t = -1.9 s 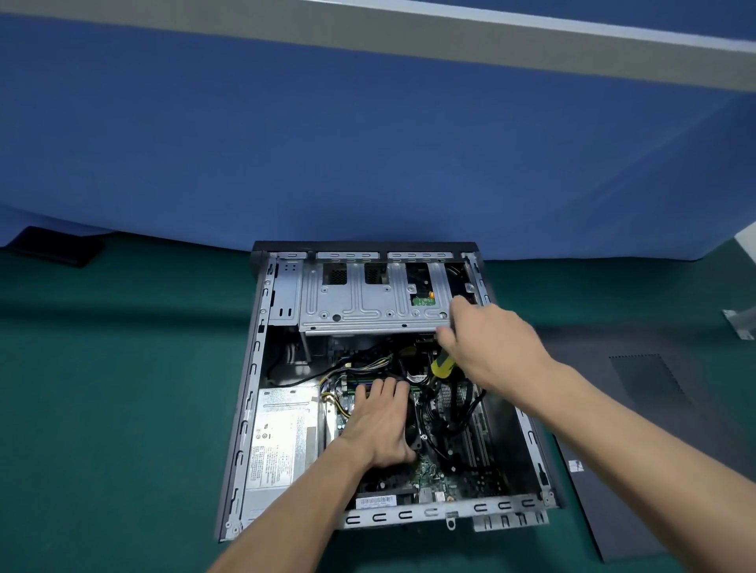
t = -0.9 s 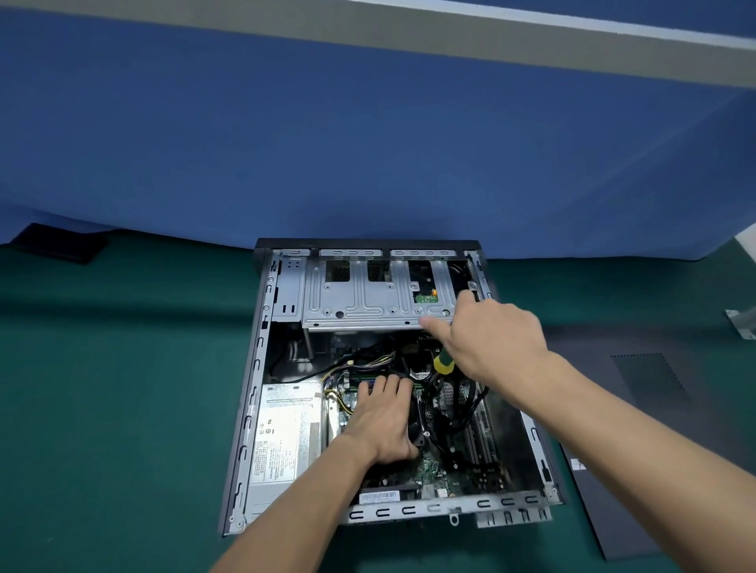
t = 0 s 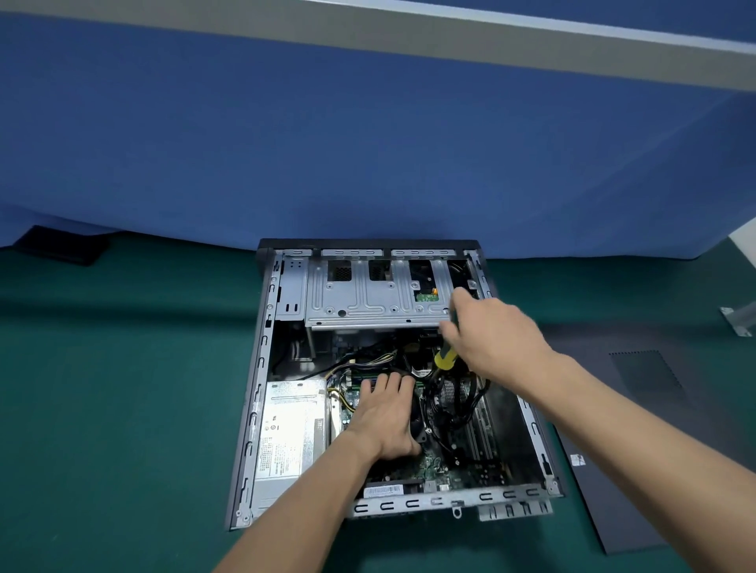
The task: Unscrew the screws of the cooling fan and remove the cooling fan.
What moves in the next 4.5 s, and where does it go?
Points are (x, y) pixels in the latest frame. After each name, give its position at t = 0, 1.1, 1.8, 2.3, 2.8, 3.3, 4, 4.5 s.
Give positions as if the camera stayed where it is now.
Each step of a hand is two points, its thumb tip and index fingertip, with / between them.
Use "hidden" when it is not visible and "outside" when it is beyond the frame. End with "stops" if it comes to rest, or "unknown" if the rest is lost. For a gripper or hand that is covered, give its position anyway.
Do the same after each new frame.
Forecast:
green and yellow screwdriver: (445, 359) (445, 362) (442, 359) (439, 360) (440, 360) (444, 359) (457, 379) (466, 397)
right hand: (438, 316)/(457, 313) (438, 316)/(460, 314) (430, 330)/(449, 314) (430, 330)/(439, 320) (441, 340)/(440, 325) (436, 327)/(449, 319) (463, 346)/(485, 348) (468, 363)/(485, 365)

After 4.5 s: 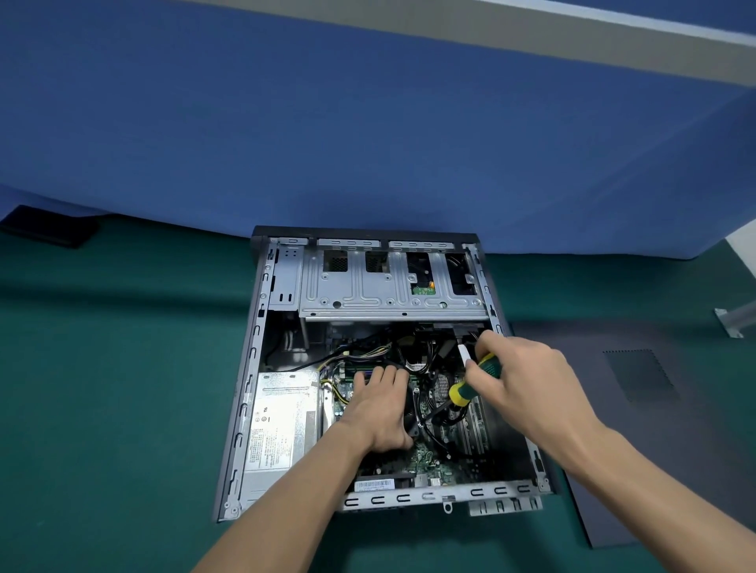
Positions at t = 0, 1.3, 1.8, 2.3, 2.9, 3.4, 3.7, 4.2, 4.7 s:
green and yellow screwdriver: (461, 393) (452, 396) (444, 397) (438, 400) (445, 398) (438, 393) stops
right hand: (464, 359)/(481, 362) (441, 322)/(474, 354) (429, 344)/(457, 344) (425, 366)/(432, 350) (427, 354)/(447, 345) (425, 358)/(445, 340) (417, 351)/(450, 337) (430, 359)/(444, 342) (432, 348)/(449, 340)

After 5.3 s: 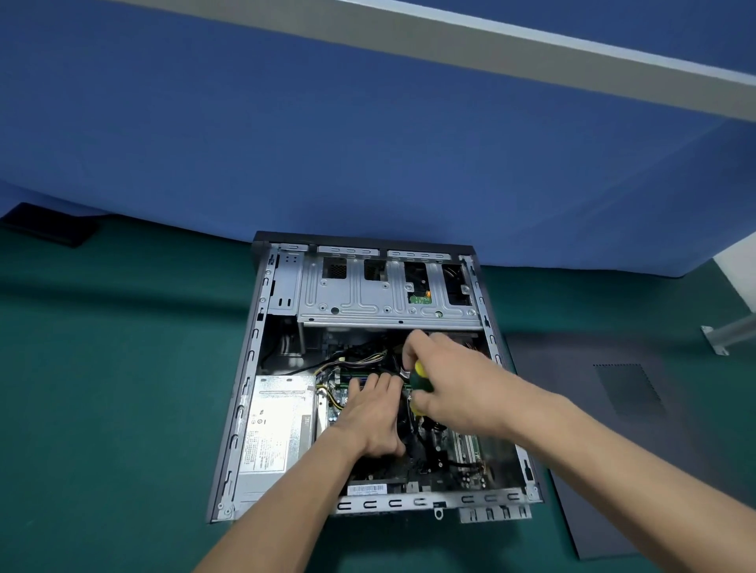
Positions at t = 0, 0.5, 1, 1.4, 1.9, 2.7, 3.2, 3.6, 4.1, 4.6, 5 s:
green and yellow screwdriver: (418, 404) (433, 404) (429, 404) (444, 402) (437, 404) (432, 405) (439, 403) (428, 402) (444, 394) (432, 402) (430, 405)
right hand: (405, 379)/(411, 362) (416, 349)/(443, 350) (411, 360)/(437, 350) (429, 344)/(463, 344) (428, 360)/(445, 352) (422, 377)/(426, 360) (429, 360)/(439, 347) (418, 374)/(414, 363) (434, 353)/(459, 344) (422, 377)/(425, 363) (420, 376)/(424, 361)

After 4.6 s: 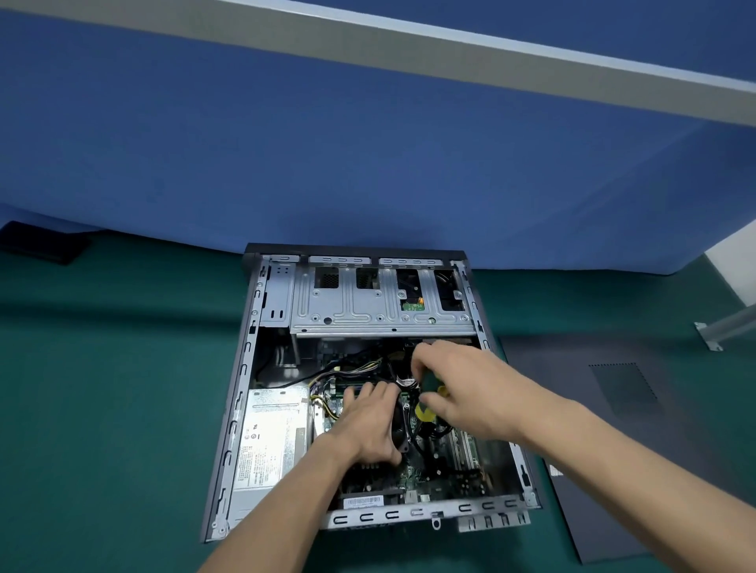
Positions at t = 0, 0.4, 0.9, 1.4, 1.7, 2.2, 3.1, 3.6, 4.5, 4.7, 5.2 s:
green and yellow screwdriver: (425, 411) (423, 414) (447, 390) (384, 360) (371, 372) (361, 370) (346, 379) (349, 374) (347, 373) (343, 372) (350, 375)
left hand: (403, 456)/(400, 395) (402, 456)/(399, 393) (402, 450)/(398, 382) (423, 453)/(400, 389) (418, 450)/(401, 387) (408, 447)/(391, 388) (399, 448)/(391, 382) (404, 450)/(391, 383) (400, 395)/(400, 388) (402, 400)/(398, 401) unknown
right hand: (415, 386)/(418, 372) (412, 385)/(416, 369) (453, 374)/(454, 358) (394, 349)/(394, 336) (378, 362)/(378, 346) (367, 361)/(369, 344) (330, 368)/(338, 341) (322, 340)/(353, 326) (331, 348)/(337, 339) (321, 351)/(334, 333) (333, 357)/(340, 341)

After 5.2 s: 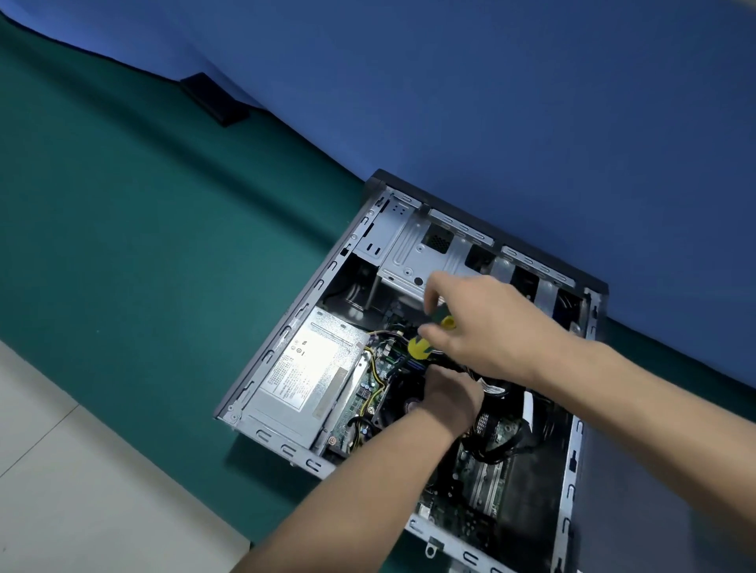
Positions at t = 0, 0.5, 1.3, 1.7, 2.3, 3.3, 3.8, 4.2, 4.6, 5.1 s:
green and yellow screwdriver: (419, 347) (426, 339) (416, 330) (416, 333) (396, 348) (401, 341) (401, 342) (400, 341) (378, 339) (387, 336)
right hand: (411, 320)/(427, 307) (417, 296)/(439, 301) (386, 294)/(421, 296) (395, 308)/(430, 291) (387, 329)/(394, 316) (377, 312)/(390, 290) (381, 291)/(399, 293) (377, 299)/(401, 301) (333, 299)/(392, 301) (363, 299)/(397, 288)

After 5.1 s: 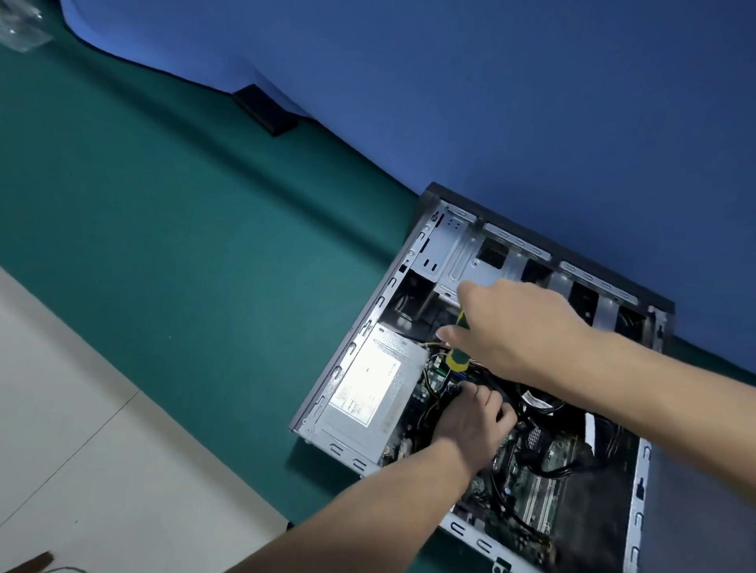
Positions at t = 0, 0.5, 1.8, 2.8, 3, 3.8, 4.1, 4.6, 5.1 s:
green and yellow screwdriver: (457, 360) (463, 361) (460, 361) (553, 347) (615, 383) (487, 422) (483, 418) (459, 407) (466, 405)
left hand: (496, 415)/(508, 394) (486, 415)/(497, 400) (484, 414)/(491, 400) (480, 459)/(501, 402) (472, 413)/(497, 399) (475, 416)/(479, 396) (476, 414)/(481, 397) (466, 396)/(456, 388) (467, 398)/(458, 389)
right hand: (432, 323)/(467, 313) (456, 340)/(480, 320) (452, 338)/(462, 321) (559, 328)/(586, 309) (643, 372)/(669, 360) (502, 417)/(520, 425) (495, 397)/(524, 409) (471, 362)/(498, 375) (458, 379)/(505, 389)

